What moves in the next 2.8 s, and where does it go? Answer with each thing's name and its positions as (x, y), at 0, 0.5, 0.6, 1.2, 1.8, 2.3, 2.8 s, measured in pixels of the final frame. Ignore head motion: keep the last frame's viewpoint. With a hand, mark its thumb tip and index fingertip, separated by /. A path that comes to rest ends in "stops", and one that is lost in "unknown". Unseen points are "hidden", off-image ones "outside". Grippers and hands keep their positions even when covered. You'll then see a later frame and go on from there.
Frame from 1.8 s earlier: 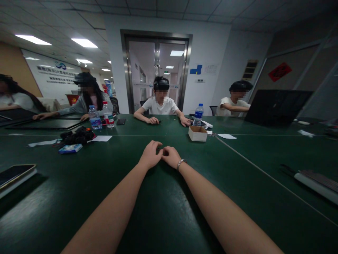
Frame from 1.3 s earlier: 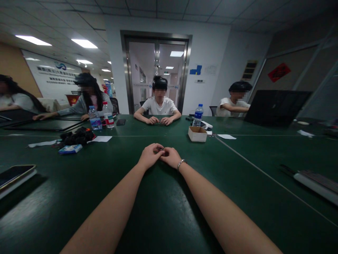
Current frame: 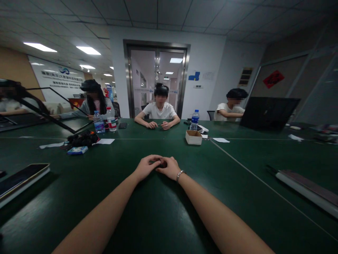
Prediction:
left hand: (160, 162)/(162, 157) (157, 164)/(158, 161) (157, 164)/(158, 162) (157, 162)/(156, 166) (157, 167)/(157, 163) (158, 164)/(157, 162) (157, 160)/(156, 165)

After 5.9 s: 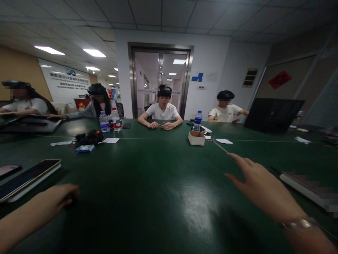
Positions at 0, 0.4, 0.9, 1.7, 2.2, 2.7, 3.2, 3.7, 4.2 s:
small black metal-tipped connector: hidden (150, 159) (159, 156) (161, 154) stops
right hand: (227, 175)/(227, 156) (161, 167)/(160, 157) (160, 160)/(161, 155) (161, 157)/(160, 153) (162, 156)/(162, 151) (162, 154)/(163, 152) (162, 153)/(163, 154) stops

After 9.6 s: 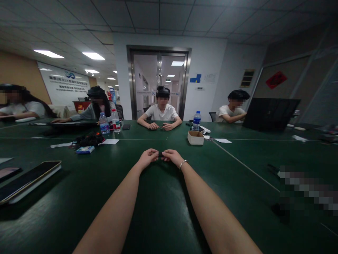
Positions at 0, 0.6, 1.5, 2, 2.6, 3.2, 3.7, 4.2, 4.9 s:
left hand: (160, 153)/(158, 152) (162, 154)/(158, 155) (160, 152)/(158, 154) (161, 154)/(159, 151) (159, 152)/(158, 154) (159, 151)/(157, 157) (158, 151)/(157, 158) (158, 150)/(157, 159) (159, 154)/(159, 153)

